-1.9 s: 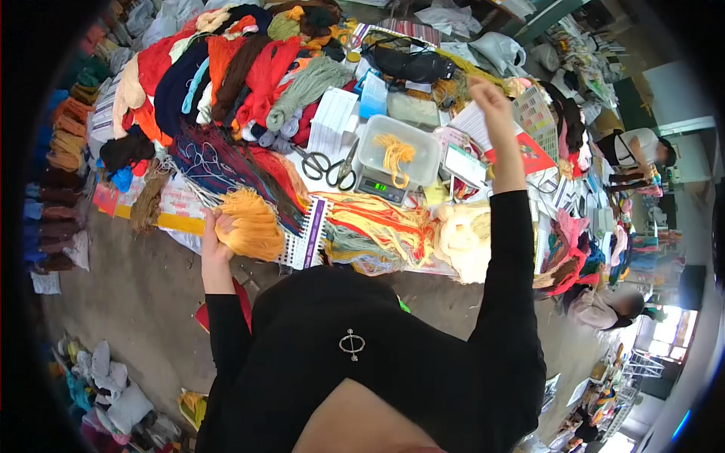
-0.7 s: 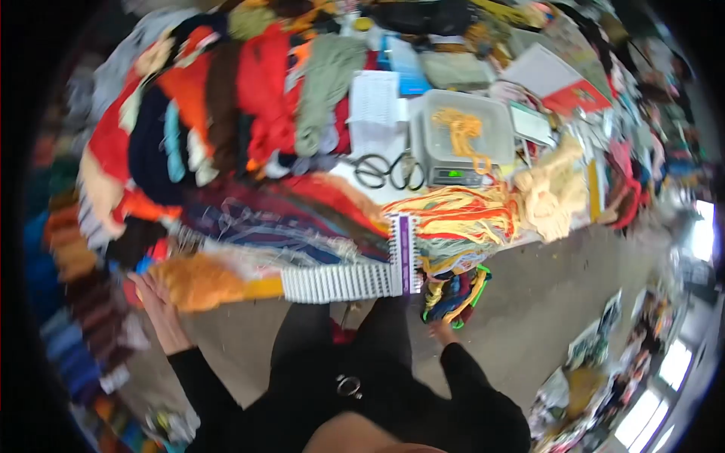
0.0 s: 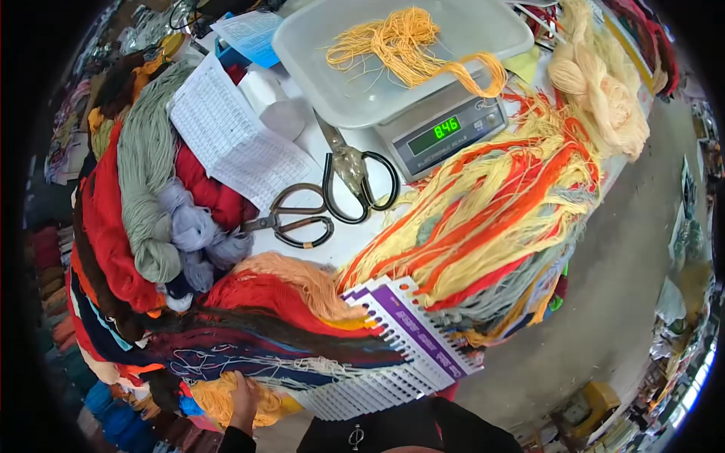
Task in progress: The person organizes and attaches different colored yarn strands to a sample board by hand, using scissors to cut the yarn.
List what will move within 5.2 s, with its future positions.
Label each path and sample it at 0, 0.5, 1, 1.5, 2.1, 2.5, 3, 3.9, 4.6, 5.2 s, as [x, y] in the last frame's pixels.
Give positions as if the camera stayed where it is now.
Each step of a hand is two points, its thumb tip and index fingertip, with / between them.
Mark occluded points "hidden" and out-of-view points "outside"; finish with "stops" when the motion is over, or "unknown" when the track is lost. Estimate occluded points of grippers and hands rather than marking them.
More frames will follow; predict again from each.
large yellow-orange yarn bundle: [232, 401] [227, 403] [227, 409] [231, 420] [236, 448] outside outside [227, 415] [249, 422] [248, 424]
small bunch of yellow-orange yarn strands: [406, 48] [406, 48] [406, 48] [406, 48] [279, 227] outside outside [332, 409] [323, 365] [325, 369]
left hand: [236, 372]/[246, 386] [236, 375]/[248, 389] [235, 383]/[250, 394] [217, 411]/[230, 410] [222, 446]/[225, 440] outside outside [220, 390]/[218, 378] [290, 399]/[296, 400] [286, 402]/[293, 405]
right hand: [417, 384]/[414, 373] [447, 357]/[445, 346] [468, 320]/[464, 311] [575, 214]/[592, 172] [252, 382]/[321, 355] outside unknown

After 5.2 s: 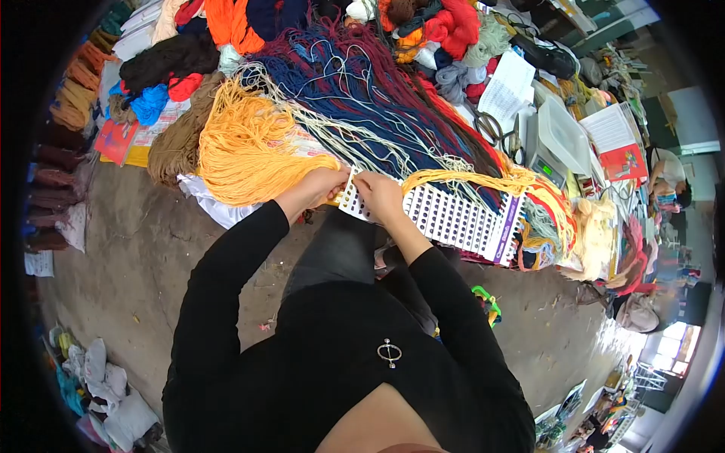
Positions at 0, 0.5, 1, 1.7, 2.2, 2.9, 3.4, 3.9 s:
large yellow-orange yarn bundle: [249, 153] [246, 151] [245, 135] [265, 149] [233, 149] [256, 154] [258, 149] [239, 136]
small bunch of yellow-orange yarn strands: [453, 177] [447, 187] [428, 190] [427, 190] [313, 167] [333, 169] [339, 168] [320, 149]
left hand: [348, 174]/[348, 182] [333, 165]/[334, 176] [307, 141]/[318, 145] [349, 166]/[349, 165] [226, 117]/[232, 112] [326, 169]/[329, 159] [334, 173]/[336, 162] [280, 124]/[278, 115]

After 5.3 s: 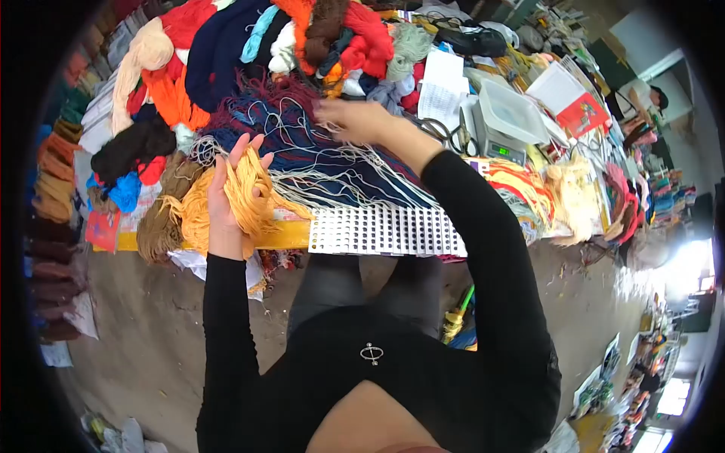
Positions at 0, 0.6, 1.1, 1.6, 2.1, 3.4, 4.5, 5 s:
large yellow-orange yarn bundle: [232, 202] [226, 204] [180, 181] [225, 194] [178, 192] [229, 209] stops
small bunch of yellow-orange yarn strands: hidden [283, 156] [395, 165] [350, 162] [499, 164] [421, 215] [422, 219] [417, 220]
left hand: [217, 156]/[247, 135] [231, 154]/[272, 133] [74, 154]/[92, 116] [284, 187]/[289, 162] [80, 162]/[88, 142] [320, 216]/[326, 220] [300, 207]/[299, 213] [300, 205]/[305, 211]
right hand: [336, 138]/[317, 116] [293, 168]/[291, 177] [526, 166]/[518, 169] [265, 181]/[269, 168] [604, 133]/[594, 121] [325, 220]/[328, 218] [328, 219]/[332, 209] [325, 218]/[330, 210]

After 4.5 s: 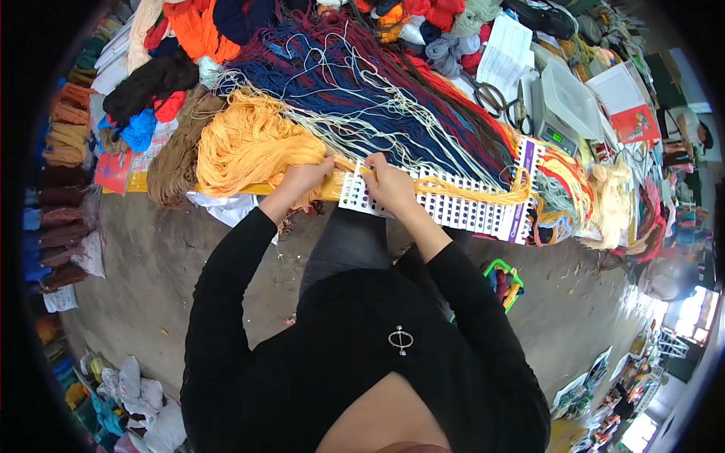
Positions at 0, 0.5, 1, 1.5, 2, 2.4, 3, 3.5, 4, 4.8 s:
small bunch of yellow-orange yarn strands: [470, 193] [466, 193] [455, 194] [439, 191] [338, 163] [330, 155] [349, 168] stops
left hand: [335, 156]/[333, 162] [337, 154]/[341, 162] [355, 185]/[362, 183] [336, 154]/[339, 163] [320, 151]/[321, 141] [297, 156]/[301, 139] [342, 168]/[344, 160] [336, 175]/[338, 166] [359, 162]/[357, 171] [349, 168]/[353, 167]

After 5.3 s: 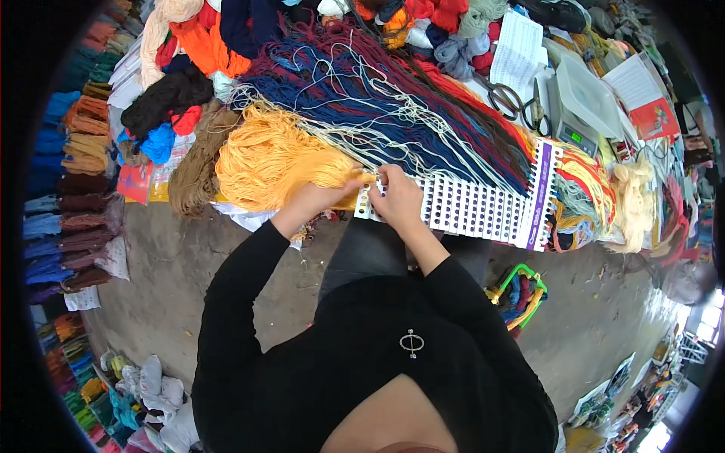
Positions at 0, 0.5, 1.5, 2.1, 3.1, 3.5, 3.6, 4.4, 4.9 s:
large yellow-orange yarn bundle: [274, 159] [258, 135] [263, 154] [278, 164] [250, 158] [277, 170] [278, 169] [273, 163] [268, 164]
small bunch of yellow-orange yarn strands: [360, 178] [308, 129] [261, 121] stops
small bunch of yellow-orange yarn strands: hidden hidden hidden [356, 132] [536, 218] [496, 208] [495, 207] [486, 207] [471, 208]
left hand: [355, 181]/[355, 174] [256, 84]/[257, 85] [290, 121]/[331, 95] [290, 104]/[319, 102] [314, 142]/[327, 144] [380, 185]/[380, 189] [381, 185]/[380, 188] [361, 168]/[364, 182] [325, 149]/[340, 150]
right hand: [375, 186]/[383, 173] [369, 190]/[366, 181] [381, 158]/[374, 151] [371, 141]/[363, 144] [469, 157]/[466, 150] [393, 182]/[396, 181] [392, 181]/[397, 181] stops

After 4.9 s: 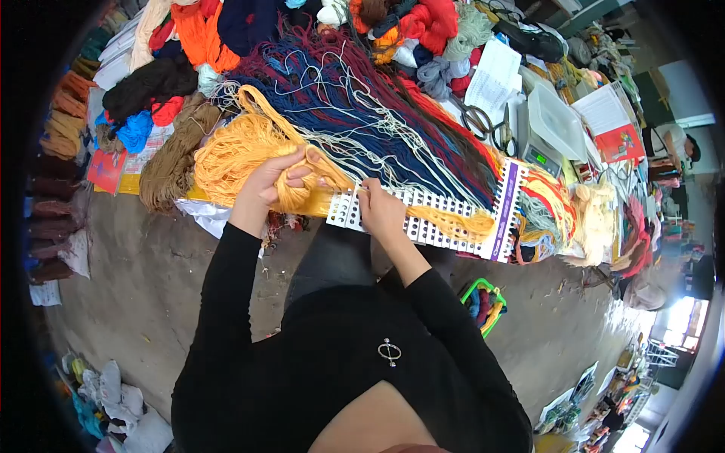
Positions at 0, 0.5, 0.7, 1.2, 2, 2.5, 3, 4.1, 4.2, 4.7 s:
large yellow-orange yarn bundle: [252, 162] [264, 166] [251, 167] [249, 169] [261, 169] [258, 158] [255, 136] [277, 160] stops
small bunch of yellow-orange yarn strands: [442, 219] [434, 217] [419, 215] [343, 182] [344, 186] [338, 178] [325, 170] hidden hidden hidden
left hand: [309, 152]/[322, 155] [355, 190]/[353, 191] [333, 171]/[338, 182] [318, 170]/[318, 162] [329, 191]/[332, 177] [318, 155]/[317, 146] [267, 80]/[267, 76] [319, 103]/[376, 103] [320, 104]/[376, 105] [306, 100]/[365, 100]
right hand: [363, 194]/[368, 186] [360, 196]/[362, 186] [355, 195]/[359, 186] [369, 191]/[374, 188] [353, 197]/[363, 185] [355, 197]/[365, 184] [353, 198]/[364, 188] [364, 158]/[358, 159] [360, 160]/[357, 162] [375, 164]/[370, 173]

